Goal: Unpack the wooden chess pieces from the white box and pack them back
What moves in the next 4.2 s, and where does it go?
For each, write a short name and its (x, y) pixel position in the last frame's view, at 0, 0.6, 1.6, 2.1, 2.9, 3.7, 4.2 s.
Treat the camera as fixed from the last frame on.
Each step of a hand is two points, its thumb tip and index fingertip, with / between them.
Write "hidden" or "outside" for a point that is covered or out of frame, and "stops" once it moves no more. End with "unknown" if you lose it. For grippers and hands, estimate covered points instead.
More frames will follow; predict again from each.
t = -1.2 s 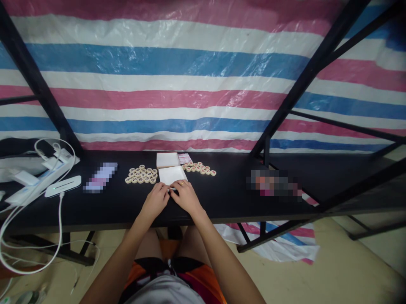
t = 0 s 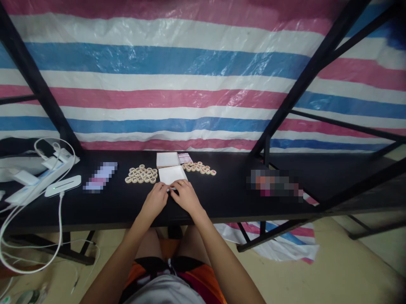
round wooden chess piece: (203, 171) (203, 171) (203, 171) hidden hidden (193, 176) (168, 182)
left hand: (165, 191)/(170, 189) (165, 191)/(170, 189) (165, 191)/(171, 188) (165, 190)/(170, 187) (163, 189)/(166, 188) (163, 189)/(166, 188) (162, 189)/(164, 181)
right hand: (172, 190)/(171, 188) (172, 190)/(171, 188) (180, 182)/(177, 182) (194, 177)/(192, 170) (198, 176)/(197, 173) (193, 175)/(190, 175) (169, 184)/(167, 185)

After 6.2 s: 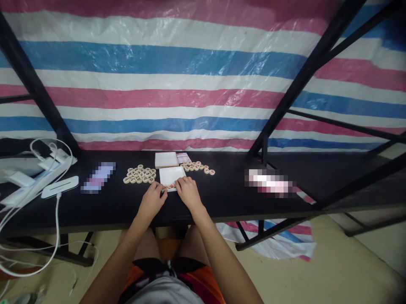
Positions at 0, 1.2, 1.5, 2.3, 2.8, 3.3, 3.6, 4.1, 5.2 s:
round wooden chess piece: (207, 171) (204, 172) (205, 172) (189, 174) (182, 180) stops
right hand: (176, 182)/(178, 185) (202, 175)/(201, 173) (204, 175)/(204, 171) (189, 176)/(187, 175) (183, 182)/(180, 183) (182, 182)/(182, 186) (182, 182)/(182, 185) (184, 180)/(185, 185) (207, 177)/(207, 175)

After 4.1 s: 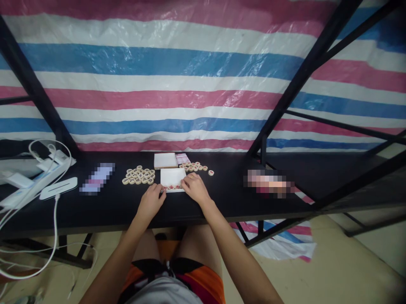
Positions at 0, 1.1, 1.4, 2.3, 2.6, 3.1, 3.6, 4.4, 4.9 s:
round wooden chess piece: (211, 172) (209, 173) (204, 173) (177, 181) stops
right hand: (183, 180)/(184, 186) (206, 178)/(206, 175) (202, 177)/(200, 175) (177, 184)/(177, 186) (175, 185)/(176, 185) (174, 185)/(174, 185) (174, 185)/(176, 186) (202, 176)/(202, 167) (204, 172)/(204, 170)

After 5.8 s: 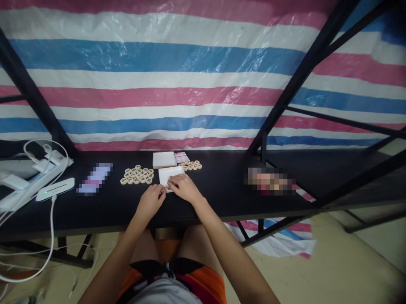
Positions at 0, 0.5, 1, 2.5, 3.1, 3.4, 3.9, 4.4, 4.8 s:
round wooden chess piece: (195, 167) (195, 167) (194, 169) (161, 179) (161, 178) (160, 175) (159, 173) (162, 182) (161, 176)
right hand: (169, 183)/(168, 185) (169, 182)/(170, 186) (191, 174)/(189, 167) (162, 181)/(159, 182) (162, 180)/(159, 176) (160, 178)/(159, 175) (160, 177)/(158, 174) (168, 181)/(159, 182) (163, 180)/(157, 176)

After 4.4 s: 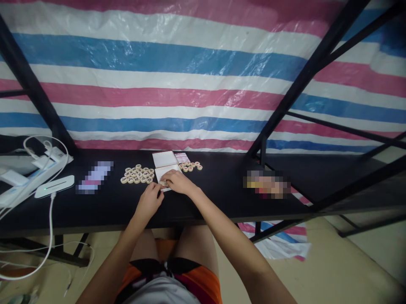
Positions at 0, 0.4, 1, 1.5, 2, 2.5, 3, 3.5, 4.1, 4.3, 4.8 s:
round wooden chess piece: (190, 168) (190, 168) (190, 168) (190, 168) (190, 168) (190, 168) (190, 168) (191, 169) (180, 174) stops
right hand: (169, 181)/(160, 182) (164, 180)/(157, 176) (162, 180)/(159, 178) (166, 181)/(162, 181) (172, 181)/(161, 181) (173, 182)/(159, 178) (195, 175)/(190, 166) (190, 171)/(189, 169) (180, 177)/(177, 173) (182, 176)/(179, 176) (184, 174)/(181, 177)

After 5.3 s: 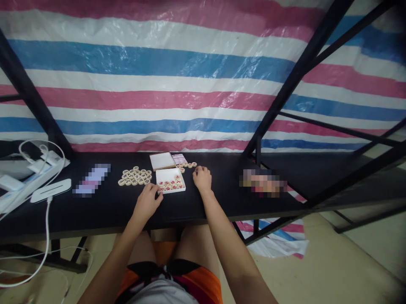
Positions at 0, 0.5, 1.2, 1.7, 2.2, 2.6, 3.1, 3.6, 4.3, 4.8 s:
round wooden chess piece: (196, 170) (173, 175) stops
round wooden chess piece: (182, 170) (182, 170) (182, 170) (182, 170) (183, 169) (178, 172) (167, 178) stops
round wooden chess piece: (194, 164) (194, 164) (194, 164) (194, 164) (194, 164) (194, 164) (194, 164) (196, 166) (160, 178) (158, 180)
right hand: (197, 173)/(196, 170) (174, 178)/(171, 178) (174, 179)/(171, 182) (193, 173)/(193, 168) (185, 175)/(182, 170) (180, 172)/(179, 171) (167, 176)/(169, 179) (195, 169)/(196, 168) (159, 180)/(159, 180) (190, 170)/(189, 166)

